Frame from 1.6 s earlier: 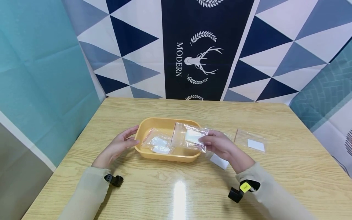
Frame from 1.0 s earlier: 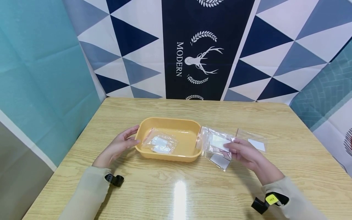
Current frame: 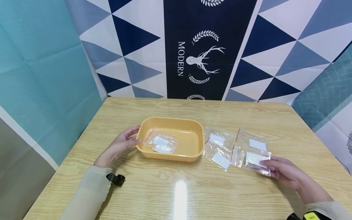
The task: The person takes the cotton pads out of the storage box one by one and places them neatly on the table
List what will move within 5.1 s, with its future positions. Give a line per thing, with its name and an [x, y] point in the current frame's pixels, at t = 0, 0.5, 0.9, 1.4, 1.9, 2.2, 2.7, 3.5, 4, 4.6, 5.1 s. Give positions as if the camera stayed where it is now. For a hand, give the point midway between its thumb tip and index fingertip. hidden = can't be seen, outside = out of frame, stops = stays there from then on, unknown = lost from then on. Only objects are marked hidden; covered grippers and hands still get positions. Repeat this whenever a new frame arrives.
right hand: [268, 163] [274, 160] [280, 154] [265, 145] [240, 134] [227, 128] [206, 123] [185, 126] [181, 134] [178, 138] [170, 145]

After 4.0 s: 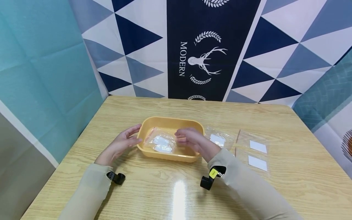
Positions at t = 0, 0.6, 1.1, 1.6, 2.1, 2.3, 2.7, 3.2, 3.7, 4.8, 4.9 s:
clear zip bag with cotton pad: [161, 140] [161, 140] [158, 140] [159, 139] [159, 138] [163, 135] [169, 131] [186, 123] [212, 118] [223, 118] [222, 119]
right hand: [182, 134] [178, 138] [170, 145] unknown

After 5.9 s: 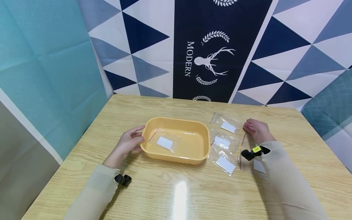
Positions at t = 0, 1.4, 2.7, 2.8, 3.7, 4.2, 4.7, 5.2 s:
clear zip bag with cotton pad: [164, 142] [164, 142] [162, 144] [161, 145] [161, 137] [170, 134] [187, 136] [218, 144]
right hand: [251, 121] [209, 113] [178, 142] [175, 144] [173, 139] [182, 134] [199, 137] [232, 146]

